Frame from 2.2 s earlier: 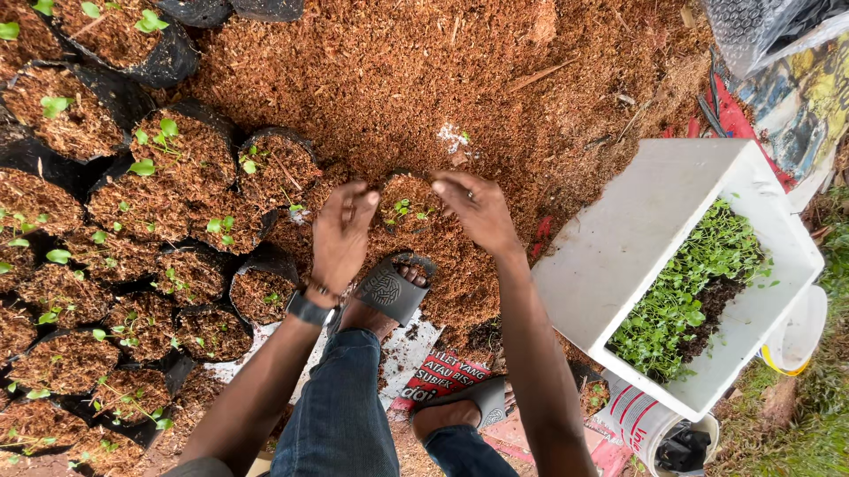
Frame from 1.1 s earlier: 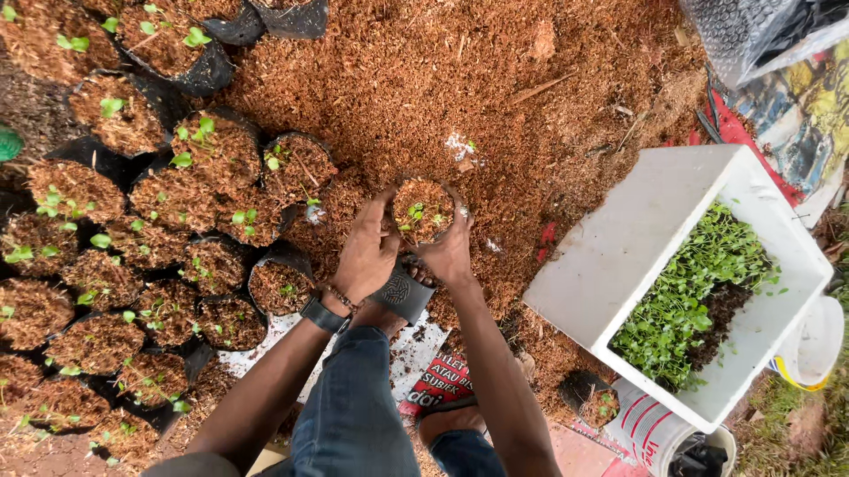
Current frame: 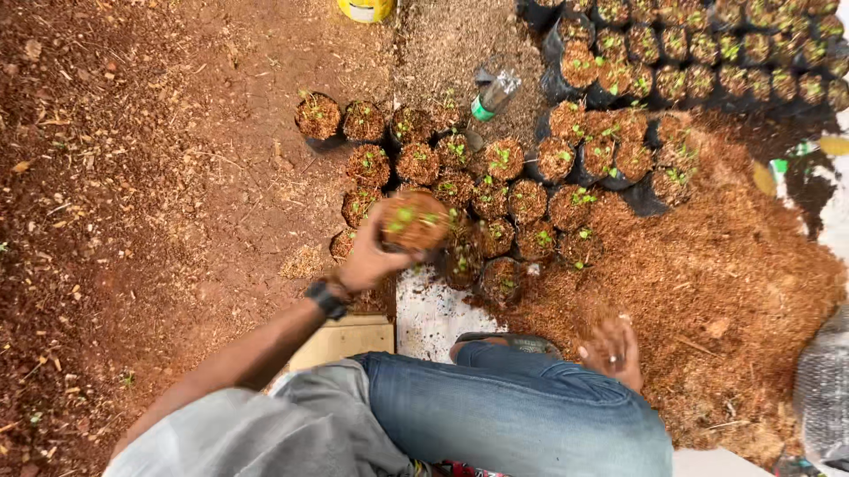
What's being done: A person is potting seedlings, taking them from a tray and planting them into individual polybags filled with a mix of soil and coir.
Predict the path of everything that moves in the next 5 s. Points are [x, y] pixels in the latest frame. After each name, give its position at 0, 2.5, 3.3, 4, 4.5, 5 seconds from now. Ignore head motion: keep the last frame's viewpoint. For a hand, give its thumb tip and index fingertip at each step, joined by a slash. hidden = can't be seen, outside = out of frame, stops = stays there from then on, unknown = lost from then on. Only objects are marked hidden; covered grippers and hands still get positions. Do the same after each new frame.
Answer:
filled polybag with seedlings: [413, 223] [310, 223] hidden hidden hidden hidden
left hand: [425, 270]/[407, 218] [271, 237]/[251, 200] [143, 334]/[245, 240] [628, 413]/[654, 396] [579, 352]/[600, 339] [572, 400]/[602, 374]

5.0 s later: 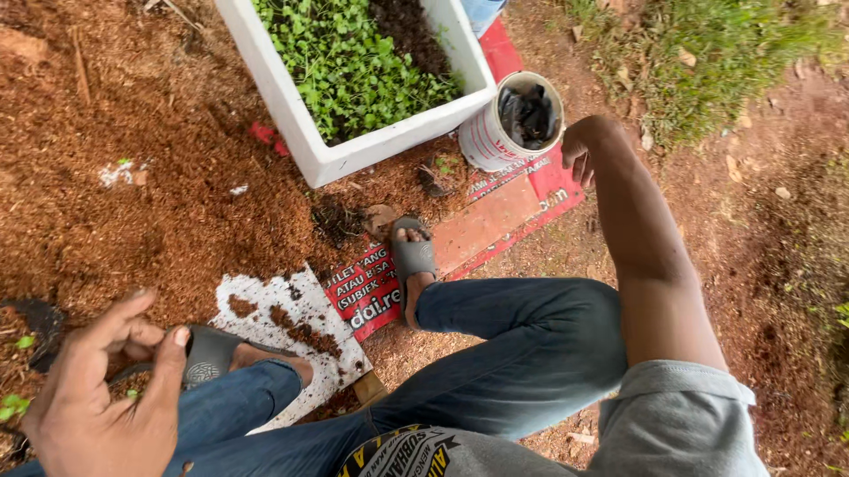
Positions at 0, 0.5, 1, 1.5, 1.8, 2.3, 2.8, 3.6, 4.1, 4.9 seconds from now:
empty black polybag: hidden [542, 112] [569, 92] [416, 42] [215, 222] [121, 258] [147, 241] [139, 264] [125, 259] [162, 263]
left hand: [179, 331]/[146, 298] [195, 356]/[182, 328] [225, 339]/[218, 315] [312, 253]/[307, 223] [193, 275]/[181, 227] [139, 299]/[78, 253] [130, 273]/[54, 246] [117, 290]/[71, 263] [102, 289]/[85, 273] [149, 282]/[155, 299]
right hand: [567, 177]/[577, 188] [538, 123]/[548, 117] [581, 85]/[581, 88] [448, 91]/[452, 94] [288, 273]/[260, 257] [155, 301]/[159, 256] [178, 212]/[143, 190] [176, 243]/[120, 218] [162, 256]/[118, 229] [174, 250]/[136, 216]

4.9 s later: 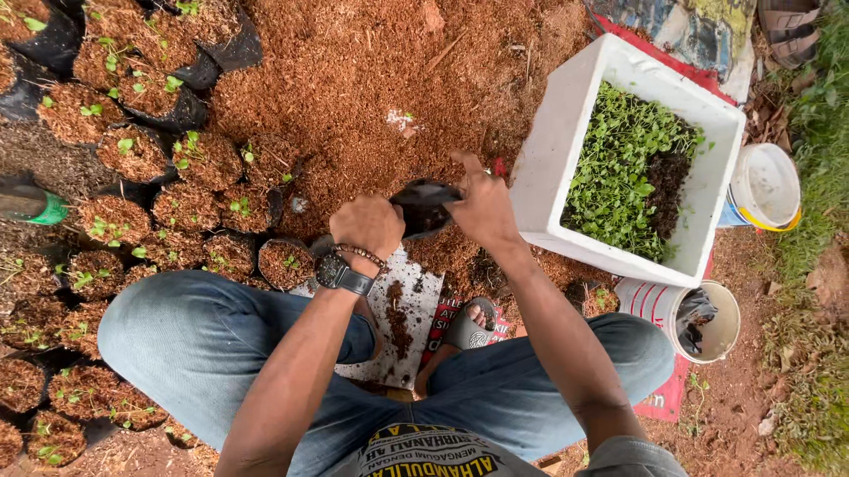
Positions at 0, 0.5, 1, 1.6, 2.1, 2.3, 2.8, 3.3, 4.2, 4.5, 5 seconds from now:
empty black polybag: [424, 208] [444, 182] [437, 101] [478, 62] [502, 157] [489, 162] [412, 177] [369, 147] [362, 186] [362, 189] [369, 196]
left hand: [402, 210]/[388, 221] [412, 189]/[404, 205] [388, 179]/[375, 148] [342, 202]/[322, 148] [488, 262]/[434, 204] [477, 177]/[434, 153] [393, 195]/[378, 172] [350, 164]/[342, 153] [344, 202]/[357, 186] [339, 208]/[358, 191] [348, 212]/[363, 195]
right hand: [446, 209]/[449, 173] [462, 156]/[419, 175] [428, 94]/[446, 57] [485, 74]/[513, 44] [542, 128]/[484, 128] [524, 129]/[461, 136] [443, 180]/[438, 144] [393, 214]/[412, 163] [338, 151]/[334, 108] [378, 56]/[364, 18] [381, 88]/[394, 70]

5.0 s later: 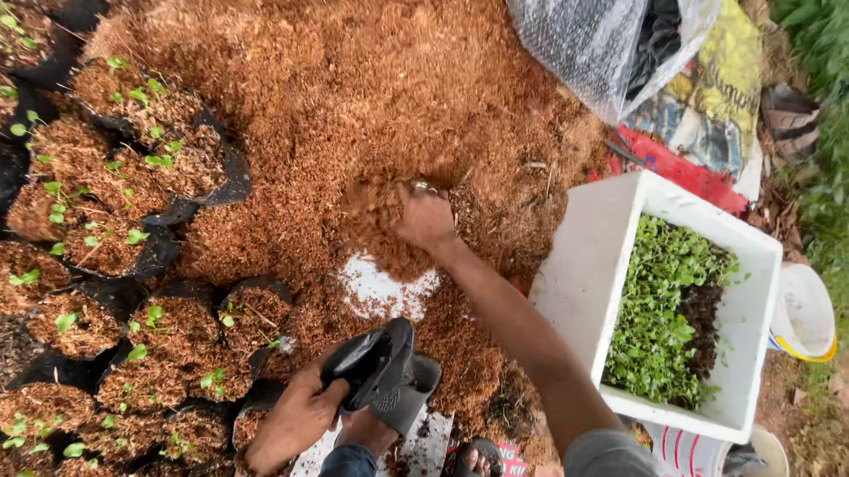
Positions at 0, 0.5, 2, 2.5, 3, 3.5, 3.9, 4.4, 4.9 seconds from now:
empty black polybag: [371, 360] [362, 356] [351, 344] [346, 337] [337, 339] [338, 342] [353, 344] stops
left hand: [346, 389]/[363, 355] [338, 382]/[356, 351] [334, 375]/[346, 351] [332, 372]/[343, 352] [322, 373]/[328, 336] [320, 378]/[329, 347] [331, 379]/[342, 350] stops
right hand: [385, 214]/[399, 189] [381, 202]/[386, 175] [418, 220]/[415, 217] [534, 182]/[544, 178] [355, 274]/[381, 221] [395, 207]/[414, 158] [325, 282]/[339, 229] [362, 185]/[395, 147] [365, 299]/[355, 256]

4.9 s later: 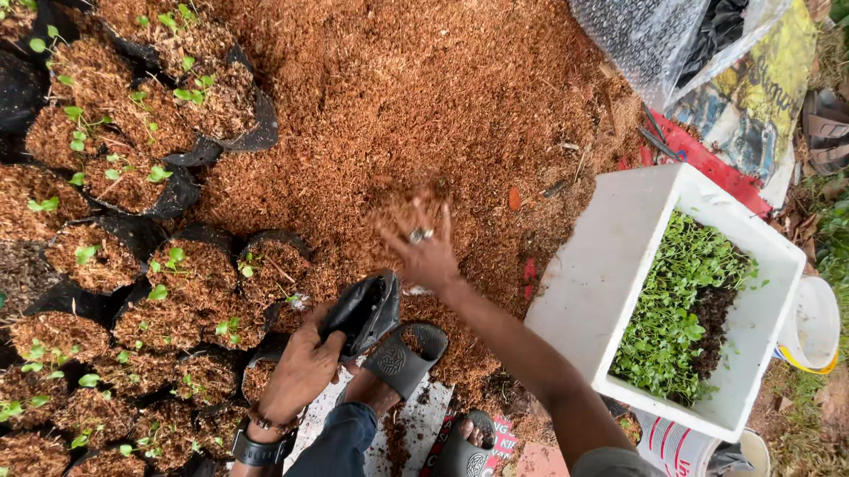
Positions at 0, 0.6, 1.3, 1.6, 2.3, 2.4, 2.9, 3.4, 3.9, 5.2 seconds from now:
empty black polybag: [362, 311] [368, 309] [368, 306] [371, 305] [374, 286] [381, 283] [393, 264] [416, 254] [425, 253] [406, 251]
left hand: [340, 345]/[355, 321] [353, 336]/[353, 305] [360, 340]/[354, 305] [353, 333]/[355, 306] [358, 313]/[353, 288] [367, 306]/[358, 280] [376, 264]/[360, 261] [402, 255]/[384, 246] [393, 241]/[390, 242] [392, 283]/[371, 260]
right hand: [380, 270]/[375, 226] [404, 217]/[396, 194] [423, 221]/[421, 210] [456, 206]/[445, 201] [556, 179]/[606, 146] [512, 202]/[546, 176] [407, 286]/[410, 241] [423, 273]/[431, 230] [450, 274]/[453, 236] [436, 251]/[432, 239]

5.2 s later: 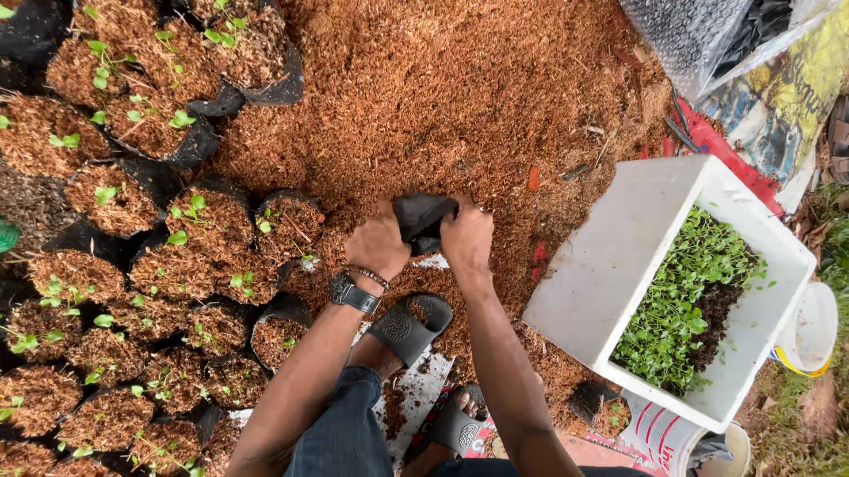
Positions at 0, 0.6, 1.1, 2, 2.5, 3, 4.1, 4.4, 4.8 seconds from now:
empty black polybag: [422, 221] [427, 224] [424, 246] [420, 237] [413, 249] [416, 250] [442, 222] [436, 229] [435, 227]
left hand: [405, 252]/[386, 227] [410, 251]/[389, 217] [402, 246]/[380, 213] [411, 265]/[391, 236] [395, 273]/[383, 242] [408, 263]/[378, 236] [430, 226]/[428, 222] [427, 224]/[424, 221] [416, 229]/[417, 226]
right hand: [452, 223]/[448, 212] [432, 277]/[426, 251] [419, 296]/[416, 294] [431, 218]/[432, 216] [461, 180]/[470, 121] [398, 167]/[428, 123] [472, 206]/[486, 177] [466, 210]/[485, 174] [430, 252]/[438, 211]

